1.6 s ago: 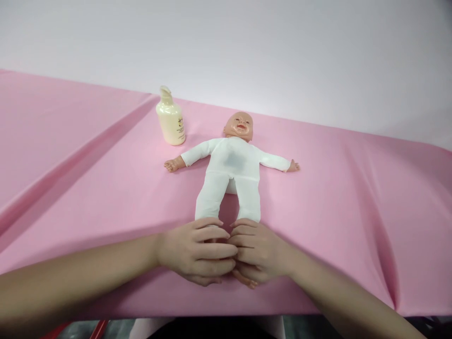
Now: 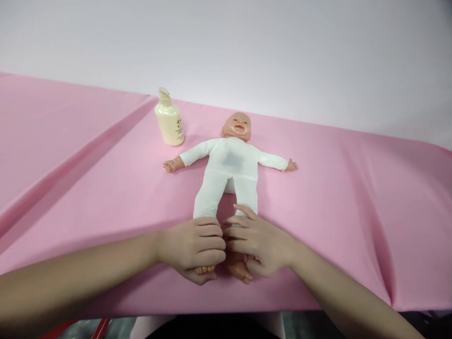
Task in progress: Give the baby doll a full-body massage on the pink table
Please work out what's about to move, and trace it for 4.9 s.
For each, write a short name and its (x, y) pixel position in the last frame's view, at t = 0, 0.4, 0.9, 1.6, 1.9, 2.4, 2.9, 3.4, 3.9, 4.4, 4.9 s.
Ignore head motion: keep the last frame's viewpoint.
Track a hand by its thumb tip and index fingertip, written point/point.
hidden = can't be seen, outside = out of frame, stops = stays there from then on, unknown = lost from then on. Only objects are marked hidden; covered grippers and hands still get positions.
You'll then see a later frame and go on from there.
left hand: (217, 275)/(220, 263) (214, 272)/(215, 263) (217, 283)/(222, 261) (213, 296)/(220, 263) (206, 308)/(227, 263) (207, 309)/(230, 269) (212, 314)/(240, 278) (214, 301)/(221, 273) (215, 289)/(212, 272) (216, 293)/(226, 272) (217, 291)/(233, 269)
right hand: (244, 259)/(229, 255) (235, 267)/(226, 246) (243, 239)/(240, 246) (235, 253)/(237, 250) (242, 280)/(241, 255) (234, 269)/(237, 262) (233, 258)/(234, 266) (240, 313)/(239, 263) (234, 276)/(235, 263) (230, 266)/(228, 256) (239, 283)/(239, 258)

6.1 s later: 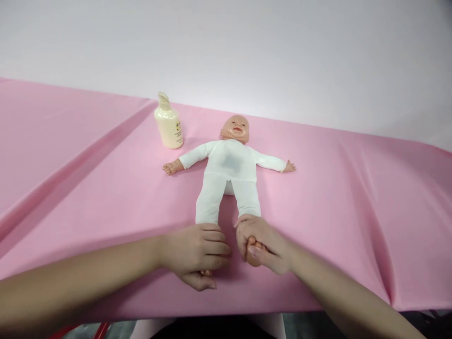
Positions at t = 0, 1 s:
left hand: (218, 290)/(229, 270) (214, 273)/(222, 266)
right hand: (248, 250)/(248, 259) (235, 255)/(213, 249)

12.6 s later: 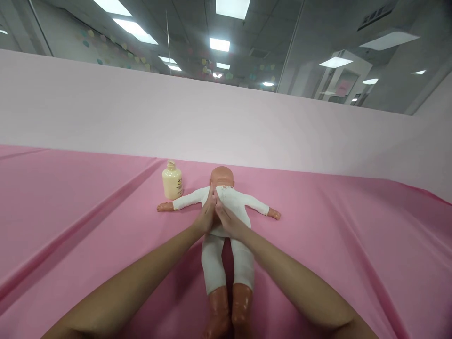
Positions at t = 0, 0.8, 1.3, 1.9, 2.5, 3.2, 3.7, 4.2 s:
left hand: (215, 198)/(215, 184) (215, 207)/(217, 196) (217, 210)/(220, 199) (221, 212)/(225, 204) (222, 214)/(224, 212) (222, 208)/(223, 201) (221, 197)/(219, 197) (225, 203)/(221, 194)
right hand: (218, 205)/(215, 190) (226, 214)/(233, 201) (217, 196)/(225, 183) (232, 220)/(228, 213) (229, 215)/(227, 211) (231, 207)/(228, 203) (229, 196)/(229, 194) (230, 203)/(230, 194)

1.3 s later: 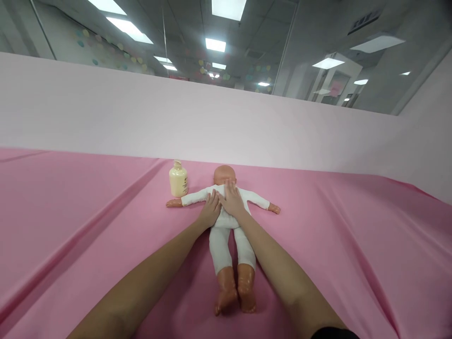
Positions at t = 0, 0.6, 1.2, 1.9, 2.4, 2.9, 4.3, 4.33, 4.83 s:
left hand: (221, 206)/(223, 195) (226, 207)/(229, 200) (227, 209)/(228, 207) (226, 204)/(227, 198) (224, 194)/(222, 194) (228, 200)/(224, 191) (228, 202)/(229, 202) (228, 201)/(228, 201) (225, 197)/(226, 197)
right hand: (221, 193)/(228, 181) (237, 213)/(232, 208) (234, 209)/(231, 206) (235, 202)/(231, 199) (231, 193)/(231, 191) (233, 199)/(232, 191) (230, 199)/(230, 200) (230, 199)/(231, 199) (230, 195)/(230, 198)

